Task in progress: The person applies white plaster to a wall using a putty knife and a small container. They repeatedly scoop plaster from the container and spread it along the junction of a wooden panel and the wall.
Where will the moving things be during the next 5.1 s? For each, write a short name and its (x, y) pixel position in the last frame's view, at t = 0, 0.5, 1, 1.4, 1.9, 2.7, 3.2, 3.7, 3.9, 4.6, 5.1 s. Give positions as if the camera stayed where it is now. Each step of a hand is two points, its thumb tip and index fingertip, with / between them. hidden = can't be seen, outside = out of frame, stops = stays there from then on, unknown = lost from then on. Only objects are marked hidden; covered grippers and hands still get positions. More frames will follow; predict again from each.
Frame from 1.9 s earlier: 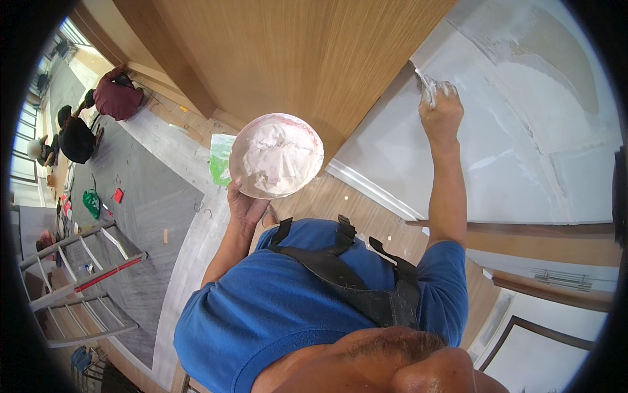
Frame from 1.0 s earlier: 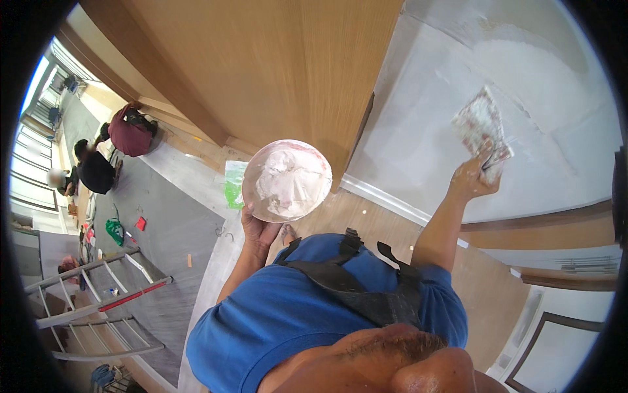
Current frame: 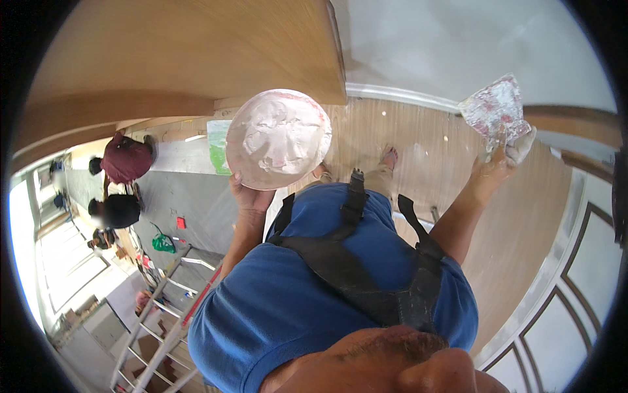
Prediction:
round bowl of white plaster: (279, 140) (282, 126) (272, 129) (271, 127) (283, 142) (317, 158) (318, 157) (317, 163) (314, 159) (330, 146) (320, 150)
plaster-covered putty knife: (496, 112) (512, 142) (353, 51) (328, 76) (364, 71) (438, 95) (436, 99) (435, 95) (436, 91) (352, 94) (365, 120)
green plastic scraper: (221, 146) (225, 128) (225, 169) (244, 184) (261, 192) (300, 193) (303, 191) (305, 196) (302, 196) (310, 180) (304, 182)
left hand: (240, 175)/(248, 139) (240, 155)/(252, 124) (248, 180)/(256, 144) (264, 179)/(264, 143) (279, 184)/(282, 155) (314, 186)/(307, 167) (312, 182)/(298, 167) (310, 184)/(292, 167) (310, 186)/(299, 166) (323, 173)/(317, 150) (322, 177)/(313, 151)
right hand: (499, 129)/(519, 124) (513, 167)/(521, 149) (372, 47)/(365, 37) (333, 67)/(326, 63) (365, 62)/(359, 60) (446, 97)/(446, 92) (442, 100)/(444, 96) (438, 97)/(439, 93) (432, 99)/(433, 94) (362, 92)/(358, 88) (362, 114)/(359, 110)

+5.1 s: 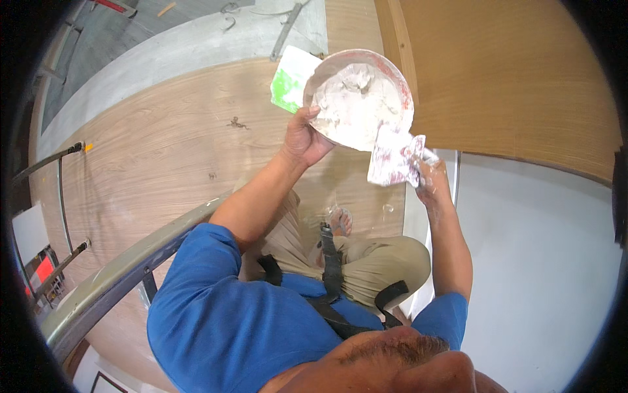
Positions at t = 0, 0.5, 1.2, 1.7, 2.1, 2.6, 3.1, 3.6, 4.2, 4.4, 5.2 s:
round bowl of white plaster: (358, 100) (343, 76) (348, 82) (356, 89) (352, 96) (348, 98) (351, 117) (350, 112) (364, 109) (360, 106) (360, 91)
plaster-covered putty knife: (395, 157) (416, 123) (380, 147) (399, 146) (425, 115) (421, 113) (402, 115) (383, 108) (426, 107) (456, 113) hidden
green plastic scraper: (292, 80) (276, 75) (285, 78) (295, 70) (297, 74) (297, 78) (311, 69) (283, 104) (295, 100) stops
left hand: (317, 108)/(343, 89) (307, 88)/(327, 69) (323, 88)/(338, 73) (326, 98)/(342, 82) (322, 96)/(341, 88) (321, 100)/(330, 91) (289, 101)/(326, 92) (295, 90)/(331, 88) (308, 107)/(345, 88) (312, 104)/(343, 88) (310, 95)/(338, 79)
right hand: (408, 154)/(404, 148) (413, 148)/(418, 135) (386, 179)/(387, 155) (414, 156)/(415, 139) (438, 120)/(437, 117) (433, 116)/(428, 111) (415, 108)/(401, 93) (397, 105)/(383, 96) (446, 120)/(435, 88) (471, 123)/(467, 108) unknown

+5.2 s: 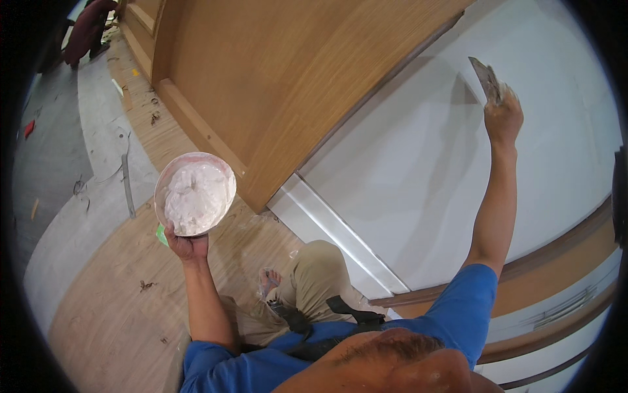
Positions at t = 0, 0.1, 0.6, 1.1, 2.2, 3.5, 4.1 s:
round bowl of white plaster: (195, 194) (197, 194) (192, 195) (193, 196) (197, 196) (218, 195) (211, 199)
plaster-covered putty knife: (486, 80) (479, 67) (502, 51) (472, 53) (245, 207) (265, 172) (453, 69)
left hand: (168, 223)/(177, 197) (171, 221)/(179, 197) (168, 221)/(174, 198) (169, 221)/(175, 199) (189, 214)/(185, 197) (190, 216)/(202, 193) (185, 220)/(192, 198)
right hand: (494, 96)/(496, 81) (488, 81)/(489, 69) (506, 55)/(510, 56) (480, 58)/(481, 55) (252, 204)/(249, 198) (279, 199)/(265, 183) (459, 76)/(460, 76)

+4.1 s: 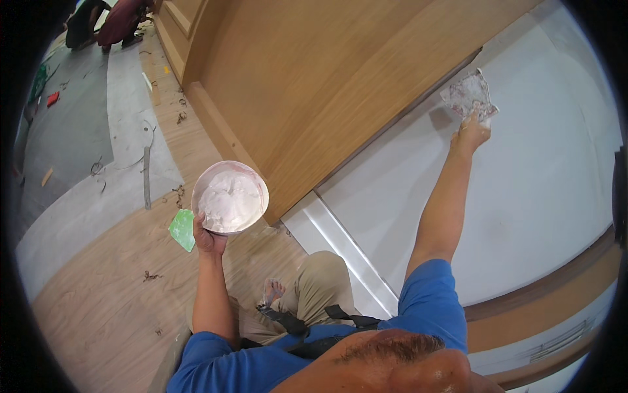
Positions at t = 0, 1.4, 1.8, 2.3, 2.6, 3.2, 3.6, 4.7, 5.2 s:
plaster-covered putty knife: (469, 97) (468, 102) (474, 87) (493, 75) (490, 73) (476, 77) (484, 87) (484, 79) (476, 76)
right hand: (474, 104)/(475, 104) (474, 104)/(480, 119) (486, 91)/(487, 90) (501, 70)/(505, 74) (500, 77)/(503, 88) (482, 82)/(487, 91) (489, 89)/(490, 96) (490, 83)/(496, 88) (482, 78)/(488, 90)

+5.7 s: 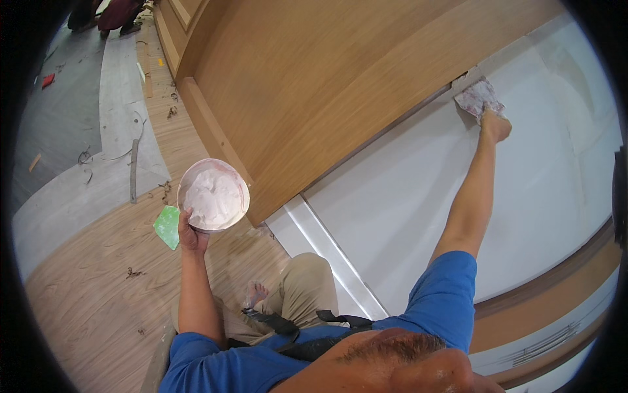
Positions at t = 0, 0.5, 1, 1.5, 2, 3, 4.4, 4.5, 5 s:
plaster-covered putty knife: (479, 100) (481, 123) (487, 102) (476, 104) (473, 94) (503, 76) (272, 195) (264, 201) (240, 194)
left hand: (188, 209)/(197, 193) (188, 209)/(197, 194) (189, 209)/(198, 194) (189, 210)/(197, 194) (189, 210)/(198, 194) (189, 211)/(197, 194) (189, 221)/(196, 199) (192, 218)/(200, 196) (200, 216)/(209, 197)
right hand: (484, 103)/(494, 118) (491, 123)/(493, 119) (499, 103)/(500, 99) (487, 99)/(493, 96) (483, 89)/(485, 84) (514, 72)/(518, 72) (281, 195)/(282, 185) (272, 201)/(271, 189) (249, 194)/(249, 185)

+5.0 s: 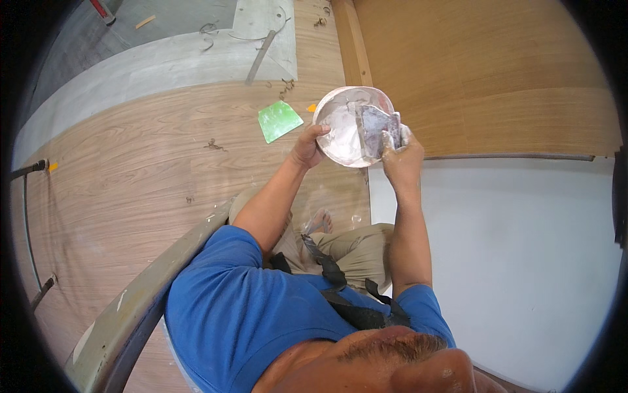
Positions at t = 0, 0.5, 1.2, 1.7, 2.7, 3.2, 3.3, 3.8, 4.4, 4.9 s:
plaster-covered putty knife: (378, 131) (360, 121) (371, 117) (375, 115) (385, 114) (398, 142) (431, 155) (576, 213) (573, 187) (574, 186)
left hand: (325, 128)/(340, 115) (326, 129)/(340, 114) (329, 131)/(346, 116) (325, 129)/(344, 112) (320, 127)/(342, 111) (315, 127)/(336, 113) (311, 125)/(330, 110) stops
right hand: (387, 136)/(390, 127) (366, 123)/(371, 119) (374, 128)/(379, 123) (372, 138)/(374, 127) (374, 139)/(367, 120) (390, 176)/(388, 165) (417, 190)/(420, 181) (576, 227)/(574, 230) (579, 197)/(577, 198) (578, 193)/(572, 214)

